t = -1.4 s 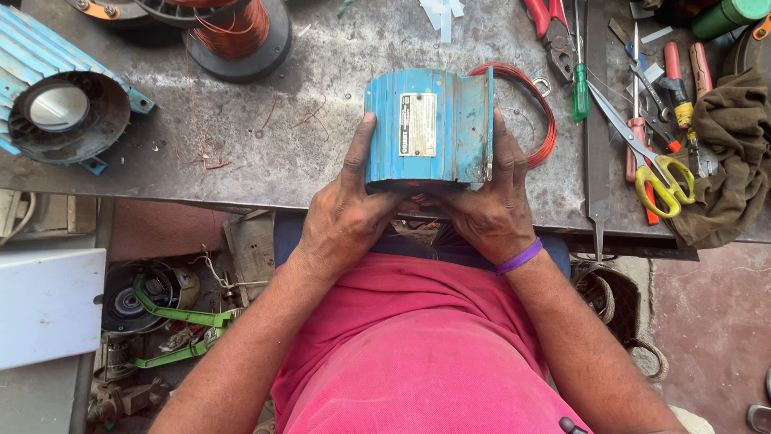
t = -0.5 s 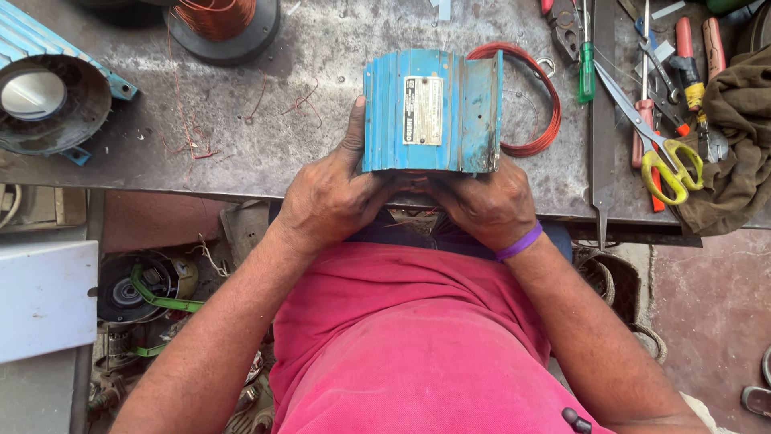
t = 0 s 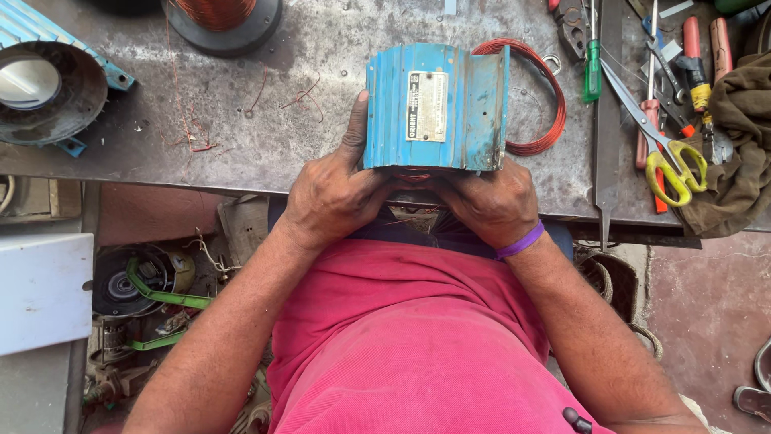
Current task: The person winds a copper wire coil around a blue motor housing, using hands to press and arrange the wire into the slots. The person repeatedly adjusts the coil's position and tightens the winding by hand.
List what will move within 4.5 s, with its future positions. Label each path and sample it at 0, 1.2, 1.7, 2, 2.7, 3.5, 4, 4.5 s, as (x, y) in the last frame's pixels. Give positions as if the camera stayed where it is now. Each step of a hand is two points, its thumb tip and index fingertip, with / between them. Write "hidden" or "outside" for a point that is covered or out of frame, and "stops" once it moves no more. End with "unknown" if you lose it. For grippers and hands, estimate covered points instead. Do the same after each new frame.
left hand: (396, 178)/(399, 160) (396, 198)/(391, 163) (401, 178)/(397, 167) (396, 175)/(390, 166) (391, 164)/(365, 177) (387, 180)/(363, 183) (397, 181)/(387, 185) (393, 191)/(395, 182)
right hand: (429, 184)/(433, 162) (433, 189)/(435, 169) (423, 194)/(428, 165) (423, 188)/(426, 164) (433, 180)/(424, 164) (443, 182)/(437, 167) (443, 213)/(453, 204) (414, 221)/(425, 179)

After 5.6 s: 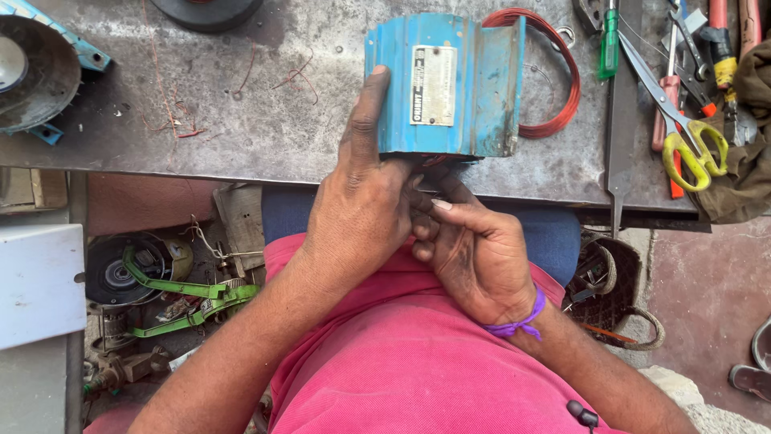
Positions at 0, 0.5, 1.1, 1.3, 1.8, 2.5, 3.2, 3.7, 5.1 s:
left hand: (410, 185)/(409, 165) (394, 168)/(391, 165) (410, 170)/(402, 158) (424, 169)/(424, 136) (412, 184)/(414, 158) (397, 177)/(394, 176) (399, 184)/(414, 160) (398, 182)/(418, 149) (378, 167)/(340, 136)
right hand: (444, 202)/(421, 168) (452, 199)/(428, 172) (450, 188)/(461, 195) (454, 179)/(459, 162) (438, 173)/(441, 165) (439, 181)/(444, 177) (438, 196)/(447, 178) (425, 183)/(433, 170) (483, 176)/(511, 149)

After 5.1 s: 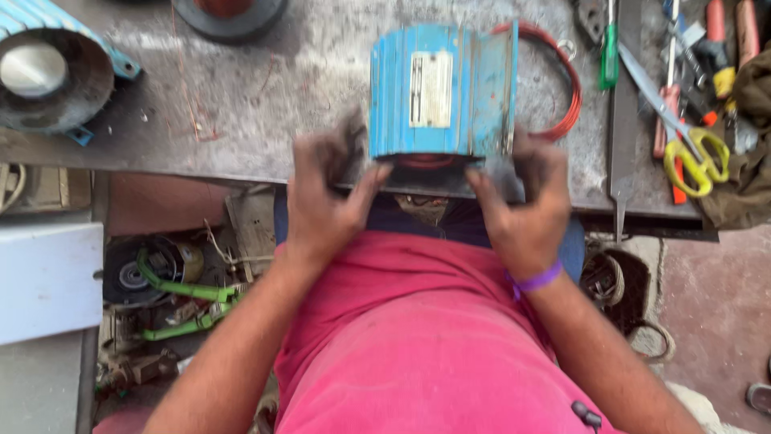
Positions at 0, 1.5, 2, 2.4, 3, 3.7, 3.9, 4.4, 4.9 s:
blue motor housing with label: (442, 94) (427, 84) (435, 78) (435, 84) (437, 86) (436, 83) (433, 87) (434, 79) (443, 75)
left hand: (382, 168)/(346, 138) (374, 146)/(347, 63) (386, 136)/(357, 68) (387, 143)/(356, 72) (376, 147)/(353, 72) (387, 146)/(356, 76) (393, 141)/(359, 73) (375, 147)/(358, 71) (460, 67)/outside
right hand: (481, 174)/(506, 148) (446, 149)/(474, 132) (423, 168)/(427, 174) (460, 164)/(472, 156) (464, 156)/(469, 159) (421, 142)/(471, 120) (424, 141)/(473, 111) (455, 151)/(484, 129) (427, 207)/(457, 166)

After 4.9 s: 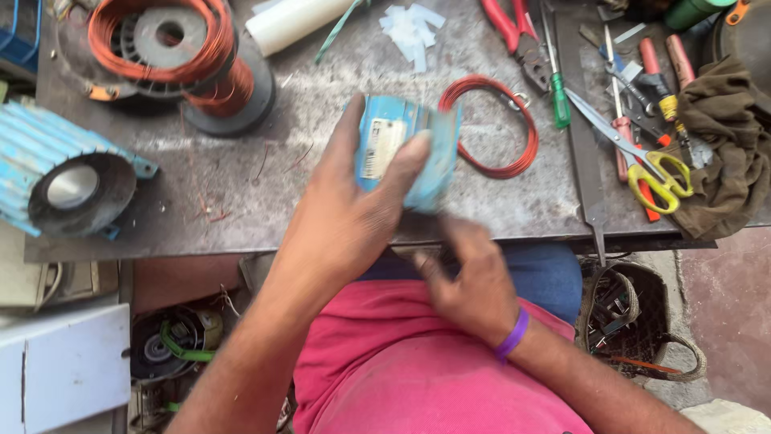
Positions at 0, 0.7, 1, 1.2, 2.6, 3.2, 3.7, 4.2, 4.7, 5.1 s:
blue motor housing with label: (404, 154) (427, 140) (427, 145) (432, 154) (414, 160) stops
copper wire coil: (487, 125) (510, 134) (514, 156) (511, 162) (511, 162) (495, 177) (520, 153) (526, 144) (536, 138) (523, 151)
left hand: (414, 149)/(350, 100) (423, 176)/(435, 92) (428, 226)/(431, 95) (412, 228)/(447, 102) (430, 268)/(455, 107) (414, 279)/(488, 265) (548, 75)/(516, 108) (542, 103)/(535, 103) (469, 104)/(510, 94) outside
right hand: (420, 257)/(440, 216) (515, 182)/(506, 166) (511, 203)/(505, 176) (468, 200)/(448, 182) (478, 214)/(487, 196) (527, 157)/(528, 113) (558, 137)/(549, 110) (557, 126)/(559, 95) (576, 120)/(583, 93) (557, 131)/(548, 104)

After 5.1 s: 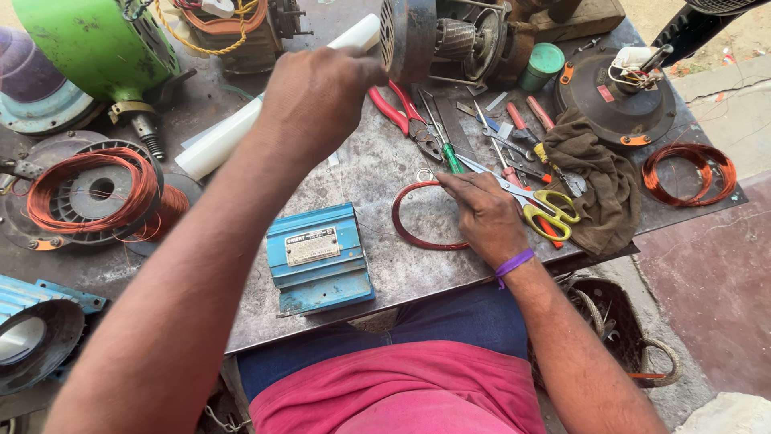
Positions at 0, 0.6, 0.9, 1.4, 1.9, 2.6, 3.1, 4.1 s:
copper wire coil: (436, 215) (430, 230) (433, 226) (424, 226) (436, 228) (437, 230) (435, 228) (452, 204)
left hand: (350, 79)/(381, 78) (384, 162)/(391, 156) (276, 134)/(273, 135) (272, 50)/(282, 52) (371, 110)/(384, 94) (424, 163)/(410, 161) (383, 122)/(376, 133) (453, 229)/(431, 185)
right hand: (455, 194)/(439, 176) (424, 168)/(418, 157) (448, 159)/(442, 161) (429, 208)/(420, 207) (434, 198)/(430, 191) (433, 166)/(431, 157) (456, 219)/(466, 201) (439, 170)/(444, 151)

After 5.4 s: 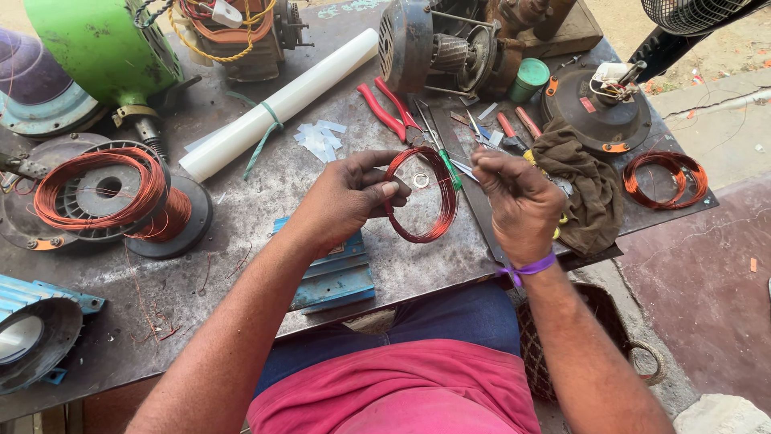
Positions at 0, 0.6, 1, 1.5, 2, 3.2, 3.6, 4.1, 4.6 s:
copper wire coil: (420, 194) (428, 208) (424, 208) (422, 214) (419, 211) (425, 230) (424, 219) (411, 219) (418, 222)
left hand: (394, 185)/(400, 157) (402, 196)/(412, 165) (400, 199)/(407, 163) (391, 196)/(399, 164) (387, 195)/(397, 164) (398, 211)/(410, 180) (397, 206)/(405, 173) (404, 195)/(414, 172) (409, 200)/(406, 168)
right hand: (474, 172)/(481, 160) (436, 224)/(432, 225) (437, 215)/(435, 185) (433, 226)/(423, 215) (455, 280)/(437, 264) (494, 159)/(481, 135) (451, 220)/(443, 173) (434, 206)/(416, 176) (431, 195)/(425, 170)

